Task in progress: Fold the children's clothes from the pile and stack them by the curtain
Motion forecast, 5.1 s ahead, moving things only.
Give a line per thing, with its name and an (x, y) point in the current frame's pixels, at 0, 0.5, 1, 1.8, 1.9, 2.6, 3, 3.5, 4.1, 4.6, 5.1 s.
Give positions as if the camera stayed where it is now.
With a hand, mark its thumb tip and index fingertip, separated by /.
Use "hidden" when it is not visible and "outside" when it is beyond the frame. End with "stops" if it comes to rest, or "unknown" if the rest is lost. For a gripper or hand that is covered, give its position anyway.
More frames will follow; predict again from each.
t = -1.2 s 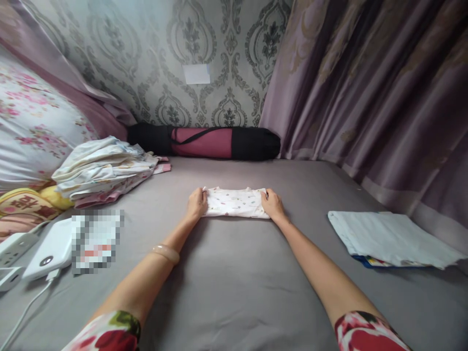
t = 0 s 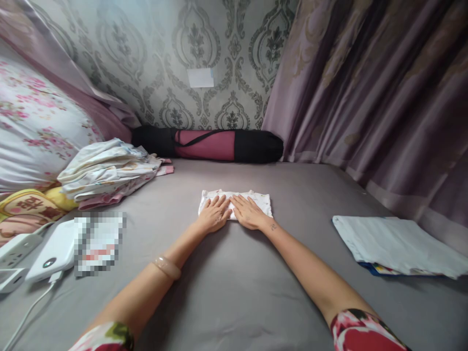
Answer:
left hand: (230, 211)/(229, 199) (230, 209)/(229, 197) (233, 206)/(233, 197) (220, 204)/(224, 197) (221, 204)/(224, 198) (223, 205)/(228, 196) (227, 205)/(228, 196) (223, 204)/(221, 194) unknown
right hand: (235, 210)/(231, 199) (236, 207)/(231, 197) (235, 206)/(233, 196) (223, 207)/(223, 196) (223, 207)/(223, 196) (227, 208)/(230, 196) (232, 208)/(236, 194) (239, 205)/(243, 194) (245, 204)/(251, 194) (254, 201)/(260, 194) (251, 200)/(255, 193)

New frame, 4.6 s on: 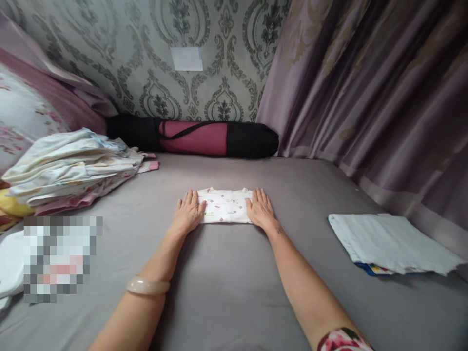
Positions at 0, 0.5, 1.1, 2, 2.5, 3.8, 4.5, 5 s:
left hand: (204, 202)/(196, 193) (205, 200)/(202, 192) (200, 195)/(198, 188) (189, 189)/(192, 184) (176, 184)/(185, 184) (208, 197)/(210, 190) (206, 196)/(208, 189) (206, 197)/(204, 193)
right hand: (248, 200)/(255, 191) (245, 199)/(250, 190) (232, 201)/(236, 191) (209, 204)/(214, 191) (199, 203)/(206, 190) (216, 198)/(219, 190) (256, 196)/(255, 190) (257, 196)/(257, 194)

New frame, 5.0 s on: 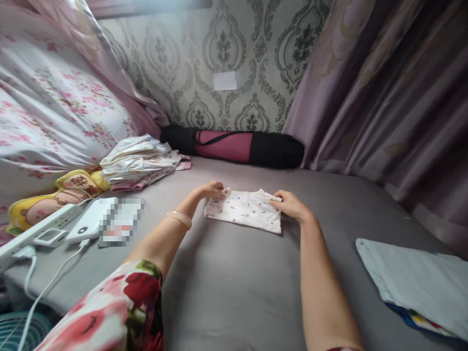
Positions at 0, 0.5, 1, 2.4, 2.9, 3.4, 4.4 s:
white baby garment with small colorful print: (244, 210) (254, 184) (248, 209) (244, 210) stops
left hand: (224, 197)/(223, 194) (225, 173)/(224, 172) (212, 213)/(221, 216) (240, 201)/(239, 191) (237, 204)/(235, 196) (232, 204)/(229, 196) (226, 198)/(227, 192)
right hand: (271, 203)/(272, 202) (286, 187)/(287, 184) (291, 223)/(275, 220) (248, 202)/(253, 191) (248, 203)/(254, 196) (264, 210)/(270, 201) (257, 206)/(263, 198)

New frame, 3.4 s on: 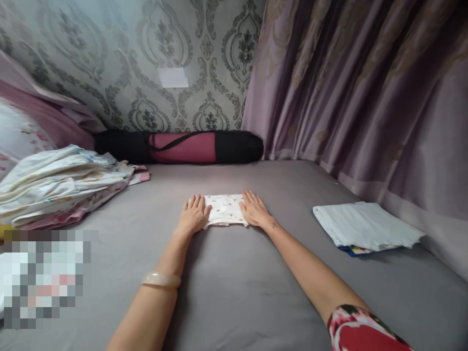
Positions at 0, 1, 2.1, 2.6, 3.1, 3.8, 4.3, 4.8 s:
left hand: (209, 207)/(204, 198) (202, 202)/(201, 196) (187, 199)/(191, 192) (183, 199)/(188, 192) (183, 199)/(188, 192) (181, 198)/(186, 192) (183, 200)/(184, 197) (195, 203)/(188, 206)
right hand: (241, 203)/(244, 194) (234, 202)/(238, 193) (210, 206)/(214, 196) (201, 205)/(205, 195) (196, 205)/(200, 196) (185, 213)/(190, 196) (197, 206)/(196, 197) (265, 200)/(261, 202)

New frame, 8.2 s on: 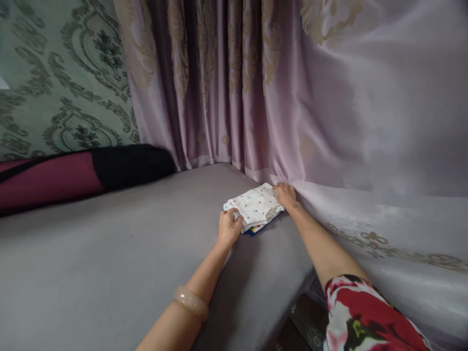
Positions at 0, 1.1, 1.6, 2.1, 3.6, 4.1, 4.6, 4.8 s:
white baby garment with small colorful print: (256, 205) (231, 209) stops
left hand: (239, 216)/(237, 210) (74, 253)/(63, 258) (45, 260)/(36, 260) (41, 260)/(32, 261) unknown
right hand: (279, 192)/(272, 188) (249, 194)/(252, 190) unknown

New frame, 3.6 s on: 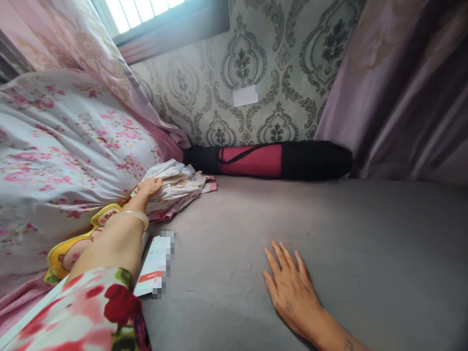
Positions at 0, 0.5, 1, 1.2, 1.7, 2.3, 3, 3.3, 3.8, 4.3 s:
white and cream baby garment with blue trim: hidden (171, 174) (219, 180) (240, 189) (287, 221) (311, 263) (338, 287) (337, 287) (350, 288) (381, 281)
right hand: (265, 274)/(265, 250) (266, 273)/(266, 250) (267, 274)/(266, 251) (271, 272)/(269, 250) (291, 251)/(283, 229) (332, 232)/(325, 224) (360, 241)/(356, 242) (369, 274)/(358, 265) (346, 235)/(336, 236) (387, 220)/(377, 222)

